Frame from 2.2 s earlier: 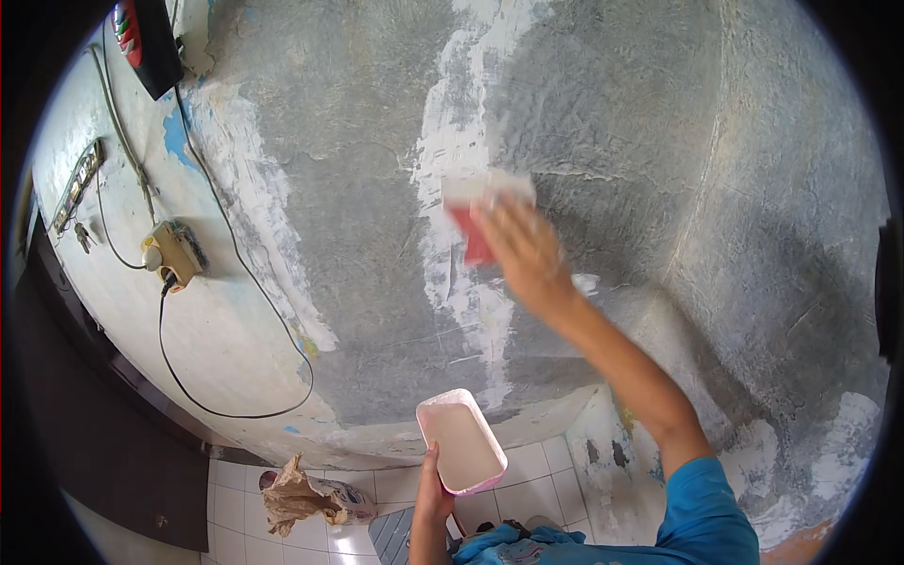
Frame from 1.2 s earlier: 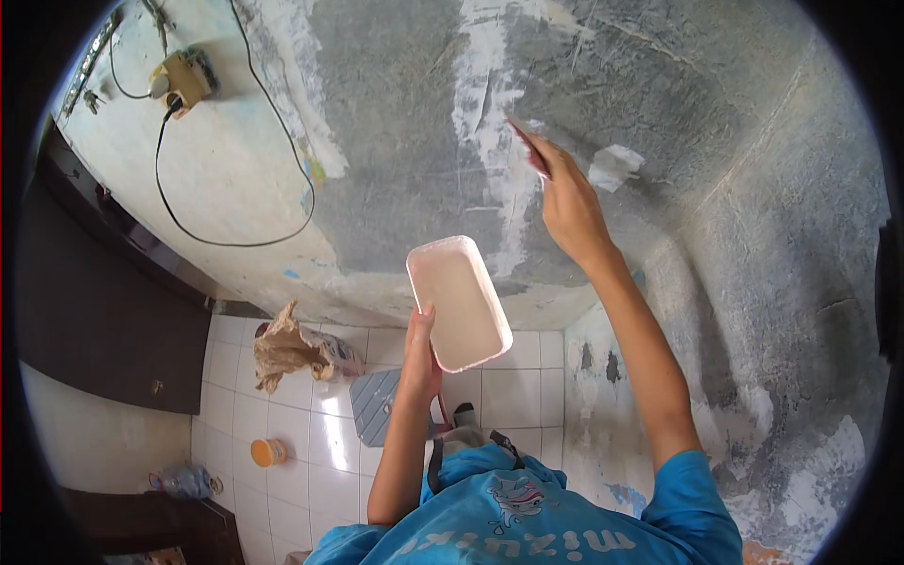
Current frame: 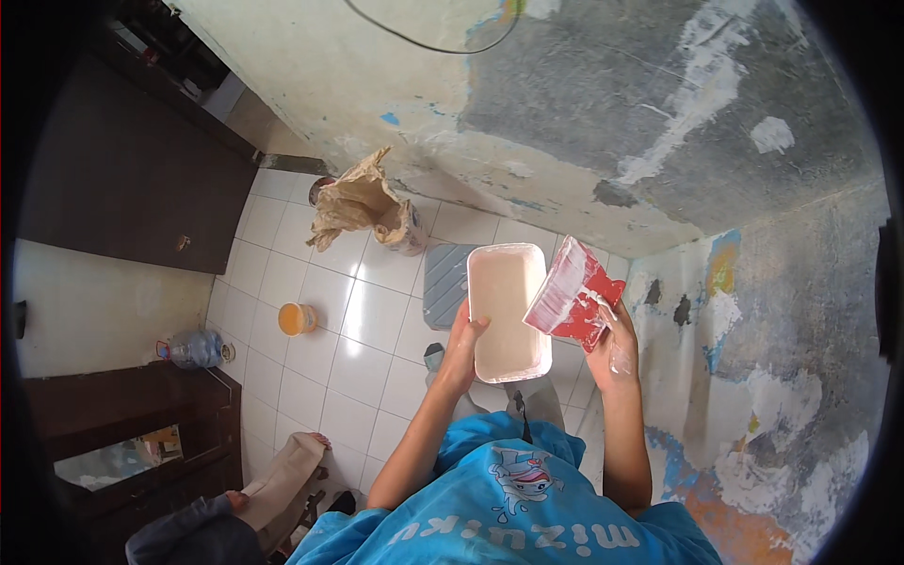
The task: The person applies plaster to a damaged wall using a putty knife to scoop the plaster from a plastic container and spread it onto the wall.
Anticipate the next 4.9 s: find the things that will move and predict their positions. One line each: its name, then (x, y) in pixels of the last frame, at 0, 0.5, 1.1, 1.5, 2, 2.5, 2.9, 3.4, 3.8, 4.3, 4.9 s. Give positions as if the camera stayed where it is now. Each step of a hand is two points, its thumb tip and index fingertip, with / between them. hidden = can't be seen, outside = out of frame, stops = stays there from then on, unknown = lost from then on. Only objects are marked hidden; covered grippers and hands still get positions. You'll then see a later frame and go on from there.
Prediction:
pink plastic plaster container: (508, 312) (401, 299) (414, 314) (430, 308) (428, 304) (362, 292) (346, 272) (363, 259) (355, 268) stops
red putty knife: (573, 294) (494, 300) (466, 312) (474, 306) (467, 298) stops
left hand: (484, 318)/(484, 293) (380, 303)/(389, 287) (397, 314)/(403, 303) (413, 308)/(419, 297) (410, 305)/(417, 293) (345, 293)/(354, 281) (330, 275)/(337, 265) (350, 263)/(356, 255) (342, 270)/(348, 263) stops
right hand: (604, 306)/(597, 283) (518, 310)/(514, 300) (477, 317)/(475, 318) (483, 311)/(487, 310) (466, 301)/(470, 293) (420, 263)/(421, 253) (393, 229)/(395, 222) (409, 238)/(409, 233) (399, 250)/(401, 250) (411, 234)/(418, 230) (407, 219)/(414, 208)

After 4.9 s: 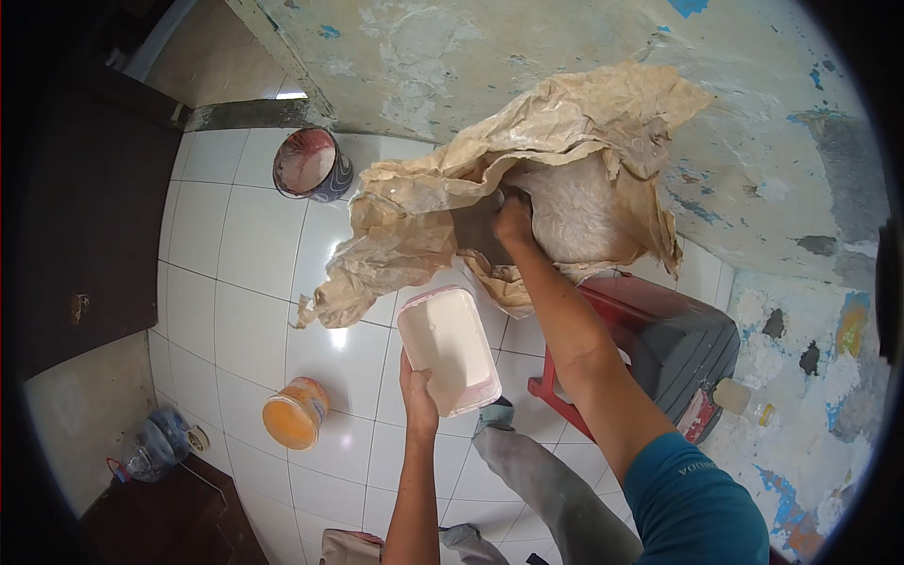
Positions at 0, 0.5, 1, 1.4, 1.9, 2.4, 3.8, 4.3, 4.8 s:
pink plastic plaster container: (449, 350) (440, 353) (458, 353) (449, 348) (448, 335) (463, 335) (522, 405) (616, 458) (623, 435)
powder-covered metal scraper: hidden hidden (499, 213) (497, 214) (515, 235) (494, 333) hidden hidden hidden
left hand: (426, 369)/(422, 337) (420, 373)/(415, 342) (438, 372)/(433, 338) (428, 371)/(419, 335) (426, 358)/(412, 323) (438, 358)/(427, 321) (497, 432)/(490, 383) (601, 479)/(593, 433) (614, 452)/(605, 413)
right hand: (494, 210)/(506, 188) (472, 225)/(470, 209) (508, 202)/(511, 185) (523, 211)/(535, 199) (547, 245)/(556, 232) (523, 344)/(517, 309) (650, 417)/(659, 398) (660, 419)/(681, 423) (662, 425)/(673, 425)

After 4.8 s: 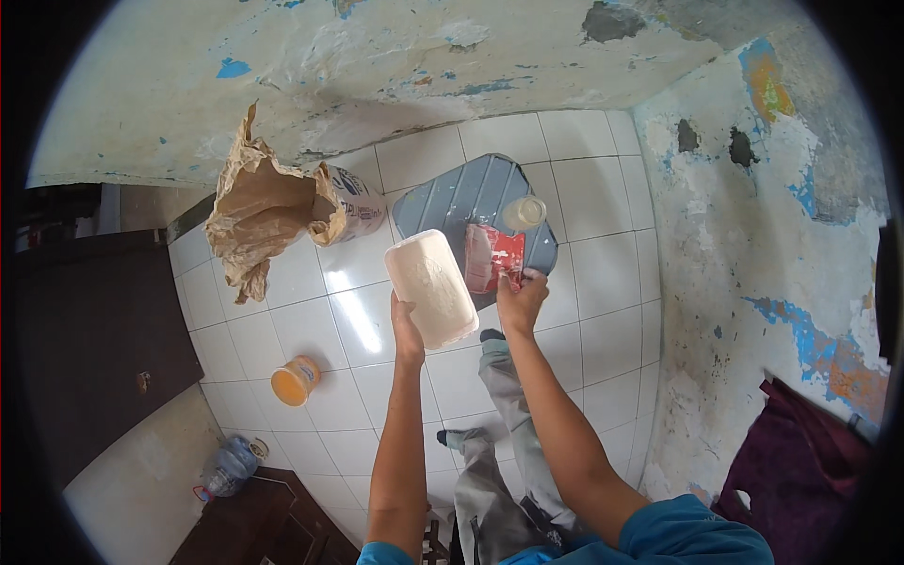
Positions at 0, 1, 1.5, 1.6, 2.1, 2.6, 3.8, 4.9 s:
pink plastic plaster container: (431, 290) (468, 315) (731, 293) (774, 268) (853, 235) hidden hidden hidden
red putty knife: (494, 258) (517, 368) hidden hidden hidden hidden hidden hidden
left hand: (410, 301)/(410, 279) (459, 364)/(437, 302) (765, 394)/(651, 271) (810, 367)/(702, 251) unknown
right hand: (497, 274)/(528, 273) (547, 356)/(545, 332) (836, 295)/(833, 263) (854, 311)/(855, 274) unknown

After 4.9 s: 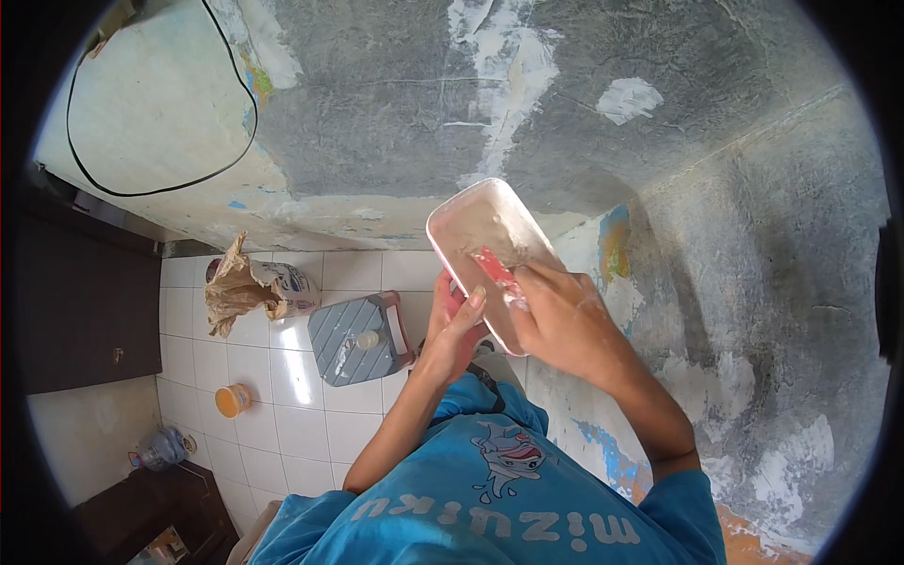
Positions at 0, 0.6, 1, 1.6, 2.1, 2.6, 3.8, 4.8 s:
pink plastic plaster container: (493, 264) (499, 260) (507, 269) (486, 251) (496, 252) (488, 247) (490, 243) (484, 252)
red putty knife: (497, 271) (505, 266) (498, 262) (497, 240) (511, 211) (491, 249) (506, 202) (484, 258)
left hand: (480, 294)/(463, 259) (487, 286)/(470, 254) (495, 292)/(475, 259) (483, 283)/(462, 247) (491, 282)/(465, 251) (478, 278)/(460, 246) (485, 279)/(462, 244) (468, 280)/(458, 250)
right hand: (519, 300)/(516, 277) (531, 296)/(526, 276) (523, 277)/(526, 271) (524, 266)/(520, 249) (540, 239)/(538, 225) (516, 273)/(514, 260) (527, 225)/(524, 204) (515, 282)/(512, 265)

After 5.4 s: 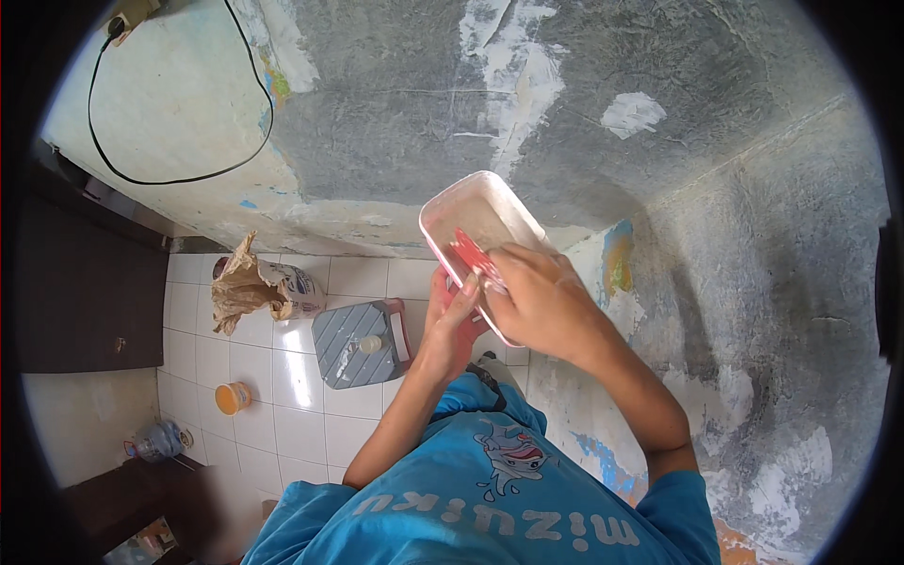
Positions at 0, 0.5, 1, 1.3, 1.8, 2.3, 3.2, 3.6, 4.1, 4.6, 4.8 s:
pink plastic plaster container: (484, 256) (485, 253) (492, 252) (505, 249) (544, 258) (535, 252) (520, 238) (523, 240) (514, 232) stops
red putty knife: (476, 257) (476, 251) (488, 247) (536, 233) (536, 251) (539, 212) (544, 197) (540, 197) (542, 204) (538, 209) (510, 217)
left hand: (470, 283)/(460, 253) (468, 277)/(461, 251) (479, 273)/(472, 250) (494, 270)/(487, 245) (537, 279)/(516, 254) (520, 271)/(500, 245) (504, 250)/(494, 231) (502, 253)/(499, 233) (494, 247)/(489, 226) (491, 243)/(486, 227) (499, 249)/(491, 232)
right hand: (500, 284)/(495, 264) (493, 278)/(499, 271) (507, 271)/(505, 258) (554, 258)/(548, 243) (558, 273)/(552, 259) (557, 233)/(551, 220) (556, 224)/(552, 204) (557, 218)/(554, 201) (555, 229)/(550, 199) (554, 237)/(550, 211) (531, 248)/(528, 233)

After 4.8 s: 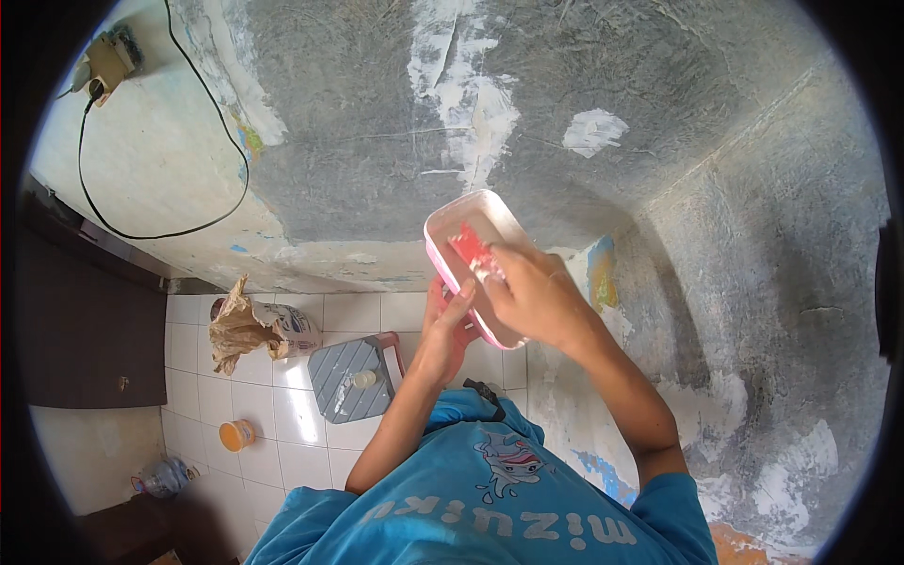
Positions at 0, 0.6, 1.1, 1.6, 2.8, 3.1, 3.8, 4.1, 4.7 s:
red putty knife: (473, 253) (476, 272) (481, 236) (462, 268) (485, 258) (483, 248) (486, 235) (490, 251) (534, 228)
left hand: (465, 285)/(461, 268) (462, 294)/(450, 265) (460, 304)/(447, 272) (456, 298)/(444, 268) (454, 300)/(446, 273) (457, 301)/(448, 273) (456, 302)/(442, 273) (453, 297)/(440, 271) (427, 265)/(448, 254)
right hand: (495, 282)/(493, 267) (502, 297)/(501, 284) (504, 260)/(502, 247) (482, 292)/(482, 280) (504, 279)/(503, 259) (503, 271)/(498, 253) (509, 261)/(504, 242) (512, 272)/(509, 258) (562, 246)/(548, 225)

